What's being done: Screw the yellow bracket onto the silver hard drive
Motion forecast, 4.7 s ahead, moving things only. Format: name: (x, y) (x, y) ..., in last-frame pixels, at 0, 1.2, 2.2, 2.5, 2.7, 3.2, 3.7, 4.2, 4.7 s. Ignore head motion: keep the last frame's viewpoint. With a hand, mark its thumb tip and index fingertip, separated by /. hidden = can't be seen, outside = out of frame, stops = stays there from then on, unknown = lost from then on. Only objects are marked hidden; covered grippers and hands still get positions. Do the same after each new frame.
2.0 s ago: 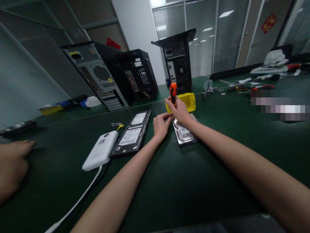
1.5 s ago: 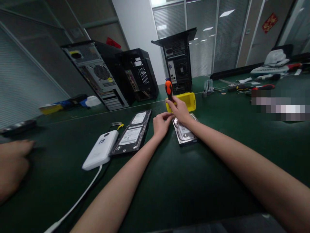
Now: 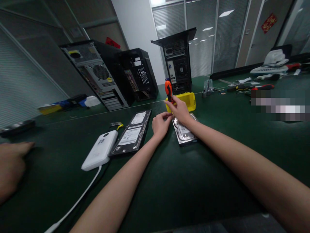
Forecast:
right hand: (165, 102)/(169, 105) (167, 101)/(169, 102) (167, 100)/(169, 104) (170, 98)/(167, 99) (171, 99)/(168, 101) (170, 100)/(168, 99) stops

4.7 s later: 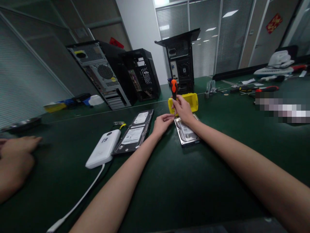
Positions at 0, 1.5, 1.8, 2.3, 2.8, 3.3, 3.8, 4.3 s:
orange and black screwdriver: (174, 91) (172, 92) (171, 92) (166, 96) (184, 88) (180, 90) (177, 91) (176, 92)
right hand: (172, 100)/(171, 98) (169, 102)/(172, 101) (168, 103)/(171, 100) (167, 103)/(167, 103) (177, 87)/(178, 91) (173, 90)/(178, 78) (170, 93)/(174, 80) (170, 94)/(172, 81)

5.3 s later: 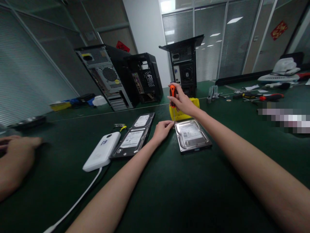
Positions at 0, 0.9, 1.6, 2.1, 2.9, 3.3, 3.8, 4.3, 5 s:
right hand: (170, 98)/(169, 87) (170, 97)/(171, 87) (170, 97)/(172, 85) (170, 96)/(170, 86) (173, 98)/(174, 84) (173, 92)/(170, 82) (171, 94)/(169, 85) stops

